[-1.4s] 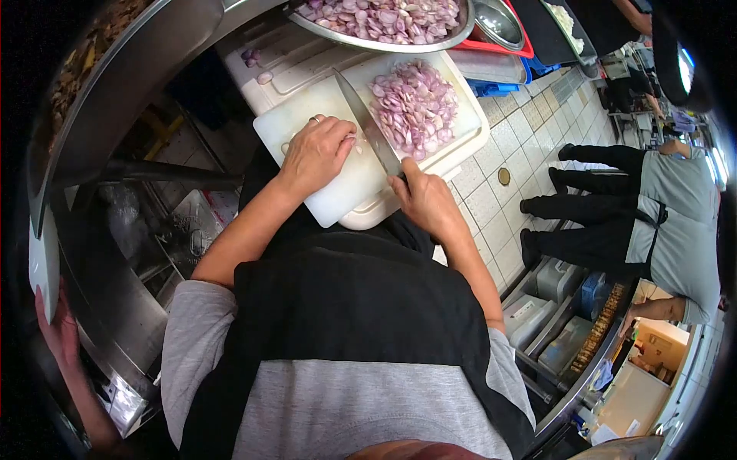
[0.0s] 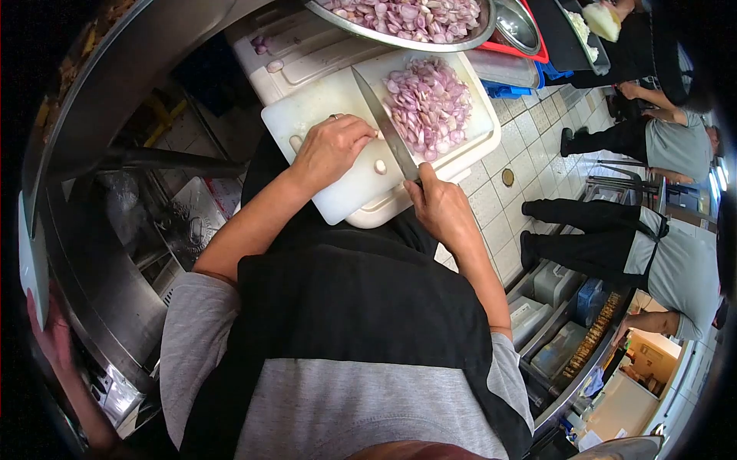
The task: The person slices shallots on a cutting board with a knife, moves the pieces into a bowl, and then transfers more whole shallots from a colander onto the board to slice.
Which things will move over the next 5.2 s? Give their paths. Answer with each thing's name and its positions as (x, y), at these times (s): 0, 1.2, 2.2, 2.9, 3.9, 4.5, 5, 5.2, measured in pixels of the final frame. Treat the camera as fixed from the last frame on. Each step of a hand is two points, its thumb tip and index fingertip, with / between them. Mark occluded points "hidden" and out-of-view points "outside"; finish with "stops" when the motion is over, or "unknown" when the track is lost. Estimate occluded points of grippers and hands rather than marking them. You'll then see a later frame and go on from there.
kitchen knife: (389, 130) (386, 139) (401, 138) (387, 146) (389, 141) (401, 131) (400, 131) (386, 142)
peeled shallot piece: (380, 166) (380, 166) (382, 174) (369, 157) hidden hidden (373, 137) (377, 141)
left hand: (365, 140)/(369, 135) (365, 138)/(367, 133) (377, 178)/(385, 171) (367, 163)/(373, 153) (363, 165)/(372, 159) (366, 176)/(378, 165) (373, 146)/(375, 131) (376, 149)/(374, 133)
right hand: (407, 184)/(425, 183) (407, 195)/(422, 193) (416, 194)/(431, 192) (405, 201)/(421, 198) (407, 196)/(422, 194) (415, 184)/(429, 181) (413, 186)/(428, 183) (405, 196)/(419, 194)

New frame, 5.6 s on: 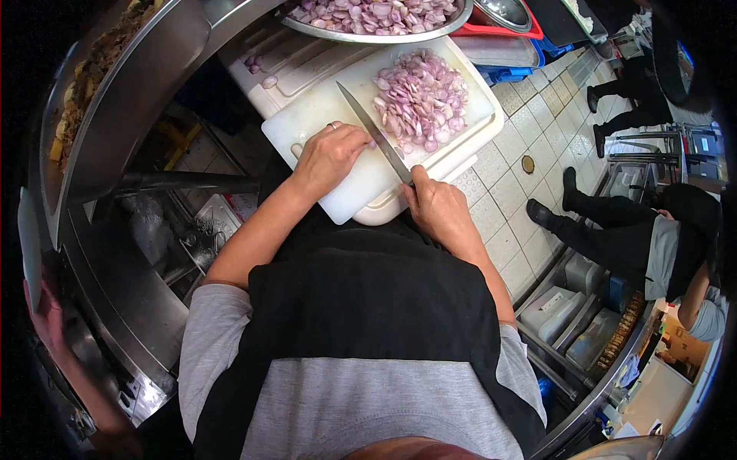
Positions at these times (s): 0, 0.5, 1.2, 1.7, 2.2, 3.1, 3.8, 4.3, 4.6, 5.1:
kitchen knife: (379, 138) (375, 137) (379, 135) (392, 146) (379, 135) (395, 124) (384, 136) (381, 134) (373, 125) (371, 126)
peeled purple shallot: (268, 82) (268, 82) (268, 82) (268, 82) (268, 82) (295, 81) (370, 139) stops
left hand: (364, 146)/(366, 142) (365, 147)/(369, 140) (367, 143)/(372, 140) (367, 145)/(370, 140) (368, 144)/(370, 140) (301, 88)/(296, 76) (367, 144)/(372, 133) stops
right hand: (406, 189)/(421, 185) (404, 188)/(418, 184) (405, 186)/(419, 182) (418, 197)/(435, 194) (401, 188)/(418, 184) (417, 172)/(431, 167) (414, 188)/(429, 184) (410, 187)/(426, 182) (400, 173)/(415, 170) (399, 174)/(414, 170)

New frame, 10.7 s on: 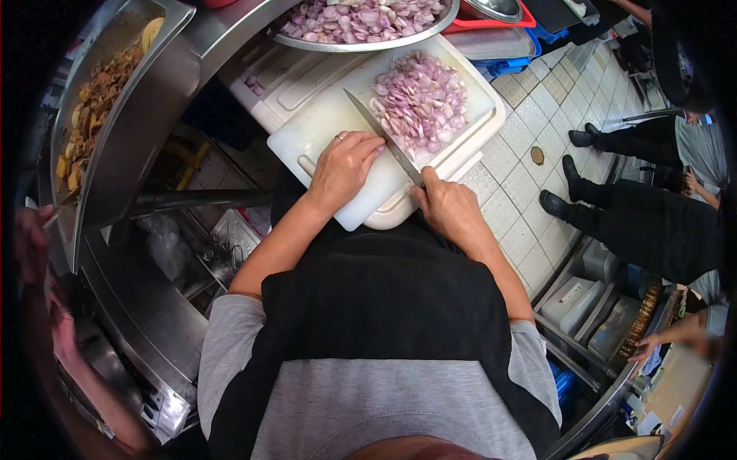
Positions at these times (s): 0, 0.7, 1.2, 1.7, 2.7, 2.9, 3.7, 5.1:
kitchen knife: (387, 140) (383, 136) (382, 136) (384, 140) (381, 133) (381, 134) (372, 139) (365, 139)
right hand: (417, 189)/(430, 183) (415, 183)/(429, 177) (412, 183)/(426, 177) (414, 184)/(429, 179) (405, 178)/(419, 172) (408, 178)/(422, 172) (407, 185)/(421, 180) (401, 183)/(415, 175)

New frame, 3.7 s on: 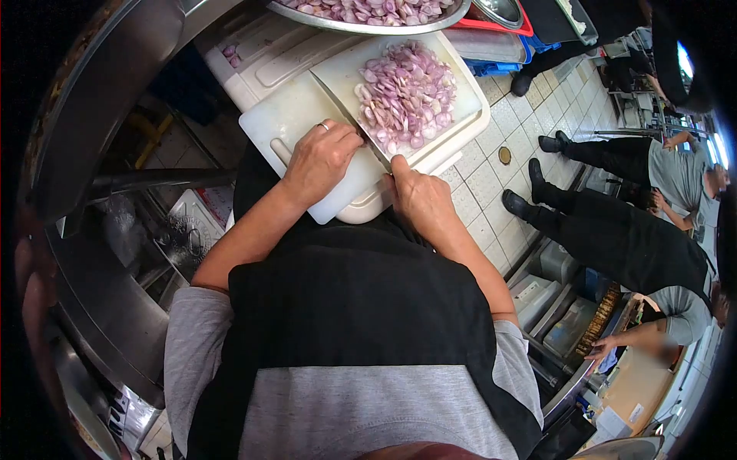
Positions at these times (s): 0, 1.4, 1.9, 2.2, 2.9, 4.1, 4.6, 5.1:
kitchen knife: (356, 128) (349, 128) (354, 114) (352, 142) (381, 114) (372, 108) (373, 113) (363, 102)
steel pan of meat stew: (92, 83) (92, 83) (92, 83) (92, 83) (92, 83) (92, 83) (92, 83) (85, 70)
left hand: (356, 146)/(357, 144) (349, 151)/(349, 147) (265, 77)/(270, 68) (230, 56)/(235, 35) (358, 131)/(357, 123) unknown
right hand: (387, 180)/(402, 176) (382, 178)/(398, 172) (382, 171)/(400, 167) (385, 189)/(402, 179) (400, 165)/(414, 160) (396, 161)/(411, 155) (398, 161)/(410, 154) (392, 153)/(405, 146)

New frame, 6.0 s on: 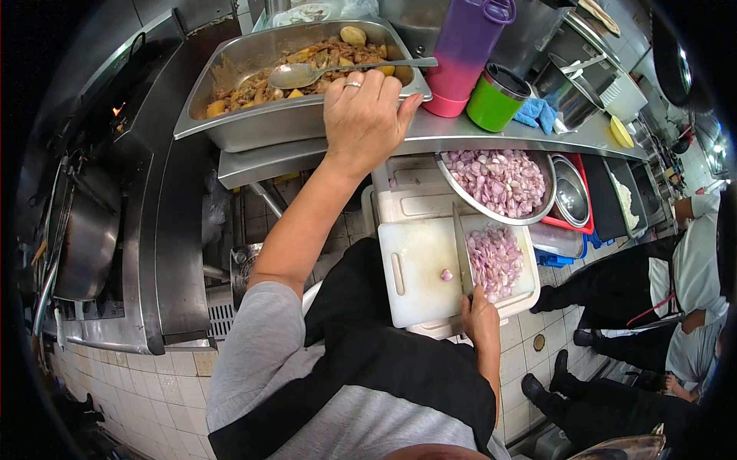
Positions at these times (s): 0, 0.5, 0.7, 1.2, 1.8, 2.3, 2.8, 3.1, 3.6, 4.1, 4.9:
kitchen knife: (463, 255) (465, 254) (465, 262) (460, 274) (457, 276) (456, 271) (454, 264) stops
left hand: (419, 101)/(394, 98) (446, 181)/(453, 165) (440, 264)/(446, 259) (452, 281)/(456, 273) (444, 276)/(448, 273) (450, 283)/(454, 280) (450, 283)/(453, 279) (449, 283)/(452, 280) (449, 282)/(453, 279) (447, 284)/(451, 279) (445, 282)/(447, 279)
right hand: (465, 298)/(474, 300) (464, 297)/(474, 297) (466, 304)/(476, 306) (461, 314)/(472, 316) (459, 318)/(471, 317) (459, 313)/(470, 313) (455, 305)/(467, 306) (454, 311)/(465, 312) (454, 304)/(463, 304) stops

